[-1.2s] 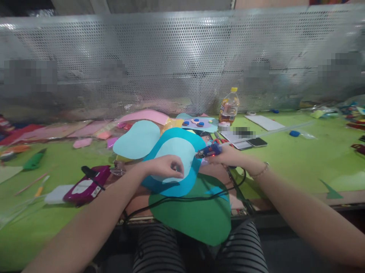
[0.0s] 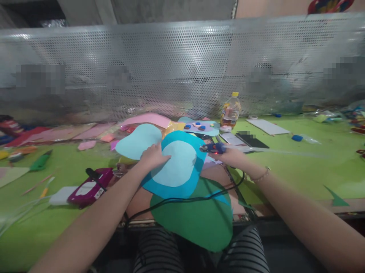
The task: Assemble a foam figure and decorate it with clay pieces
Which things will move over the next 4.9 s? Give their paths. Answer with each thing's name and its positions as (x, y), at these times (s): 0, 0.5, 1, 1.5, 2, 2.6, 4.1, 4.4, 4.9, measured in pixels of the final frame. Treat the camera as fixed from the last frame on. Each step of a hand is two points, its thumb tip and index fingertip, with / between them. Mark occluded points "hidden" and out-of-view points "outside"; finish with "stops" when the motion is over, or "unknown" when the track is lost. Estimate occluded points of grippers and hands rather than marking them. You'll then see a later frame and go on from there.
blue hot glue gun: (214, 149) (217, 146) (214, 148) (213, 153) (213, 151) (213, 152) (220, 142) (218, 144) (224, 140)
teal foam shape with light blue center: (176, 163) (178, 148) (176, 145) (173, 150) (173, 150) (173, 151) (172, 158) (172, 158) (177, 146)
left hand: (171, 155)/(162, 145) (163, 144)/(160, 142) (190, 168)/(187, 155) (192, 171)/(184, 163) (189, 164)/(187, 165) (189, 165)/(189, 166) (188, 162)/(190, 150) (163, 149)/(150, 136) (159, 140)/(154, 138)
right hand: (209, 155)/(215, 157) (210, 152)/(213, 154) (210, 155)/(214, 157) (209, 163)/(212, 166) (208, 161)/(215, 165) (208, 163)/(215, 167) (212, 149)/(218, 155) (210, 154)/(215, 156) (213, 150)/(219, 150)

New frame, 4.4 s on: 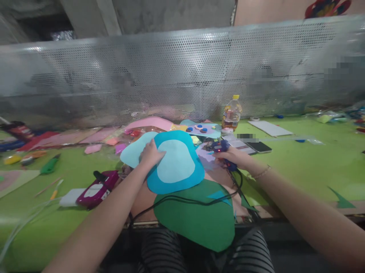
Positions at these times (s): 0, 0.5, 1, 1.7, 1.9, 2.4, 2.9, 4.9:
blue hot glue gun: (220, 146) (226, 142) (226, 139) (230, 139) (229, 139) (233, 137) (214, 149) hidden
teal foam shape with light blue center: (175, 161) (179, 149) (181, 146) (195, 165) (196, 165) (189, 165) (183, 166) (188, 167)
left hand: (166, 152)/(153, 139) (162, 143)/(157, 141) (164, 145)/(159, 141) (166, 144)/(161, 139) (187, 168)/(188, 156) (194, 176)/(192, 161) (214, 173)/(216, 161) unknown
right hand: (212, 156)/(217, 158) (215, 152)/(221, 152) (215, 149)/(219, 148) (221, 150)/(223, 146) (222, 150)/(222, 147) (224, 138)/(225, 140) (214, 153)/(204, 149) (209, 167)/(203, 160)

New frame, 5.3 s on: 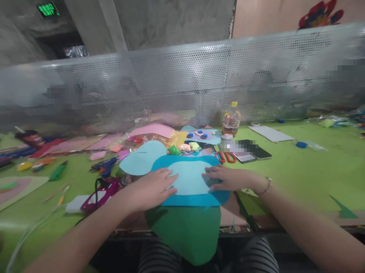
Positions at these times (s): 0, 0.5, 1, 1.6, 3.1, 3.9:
right hand: (211, 190)/(202, 178) (211, 178)/(204, 171) (205, 175)/(204, 171) (211, 161)/(207, 161) (211, 162)/(208, 161) (205, 169)/(201, 168)

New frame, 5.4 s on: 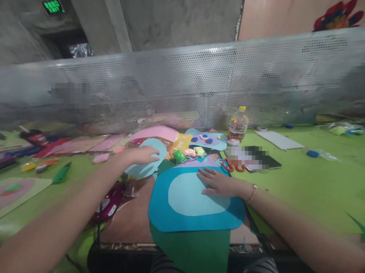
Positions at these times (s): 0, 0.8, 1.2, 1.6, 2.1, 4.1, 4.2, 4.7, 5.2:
blue hot glue gun: (110, 169) (110, 169) (110, 169) (110, 169) (110, 169) (108, 166) (100, 163) (126, 118) (212, 146)
right hand: (205, 194)/(197, 175) (204, 194)/(197, 175) (203, 194)/(196, 175) (203, 193)/(197, 175) (203, 194)/(196, 175) (203, 181)/(197, 164) (204, 177)/(198, 163) (203, 175)/(197, 172) unknown

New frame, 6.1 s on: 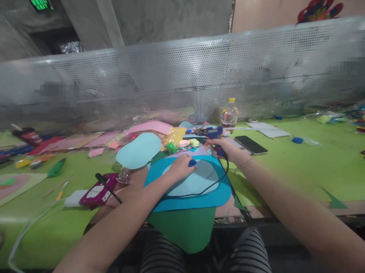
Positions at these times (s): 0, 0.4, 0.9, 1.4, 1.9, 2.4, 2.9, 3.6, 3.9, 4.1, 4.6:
blue hot glue gun: (211, 133) (205, 140) (199, 144) stops
small blue clay piece: (192, 163) (183, 156) (177, 153) (179, 153) stops
left hand: (196, 168)/(194, 164) (188, 159)/(187, 155) (184, 154)/(180, 153) (183, 156)/(180, 153) (183, 157)/(181, 153) (184, 158)/(182, 155) (184, 159)/(182, 155) stops
right hand: (207, 142)/(209, 144) (200, 150)/(203, 151) (197, 152)/(201, 160) (197, 155)/(204, 161) (195, 156)/(204, 159) (196, 156)/(205, 158) (196, 156)/(205, 158) (195, 156)/(206, 160) stops

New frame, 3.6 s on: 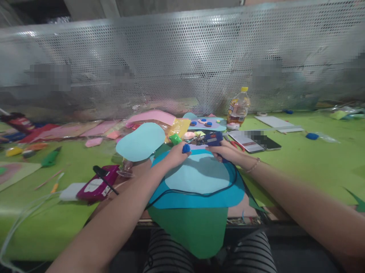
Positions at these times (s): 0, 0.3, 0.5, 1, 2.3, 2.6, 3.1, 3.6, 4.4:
right hand: (204, 150)/(216, 154) (204, 150)/(216, 155) (204, 150)/(216, 154) (205, 151)/(217, 156) (205, 154)/(217, 158) (206, 153)/(217, 156) (207, 154)/(211, 158) (207, 155)/(212, 158) (210, 155)/(216, 159)

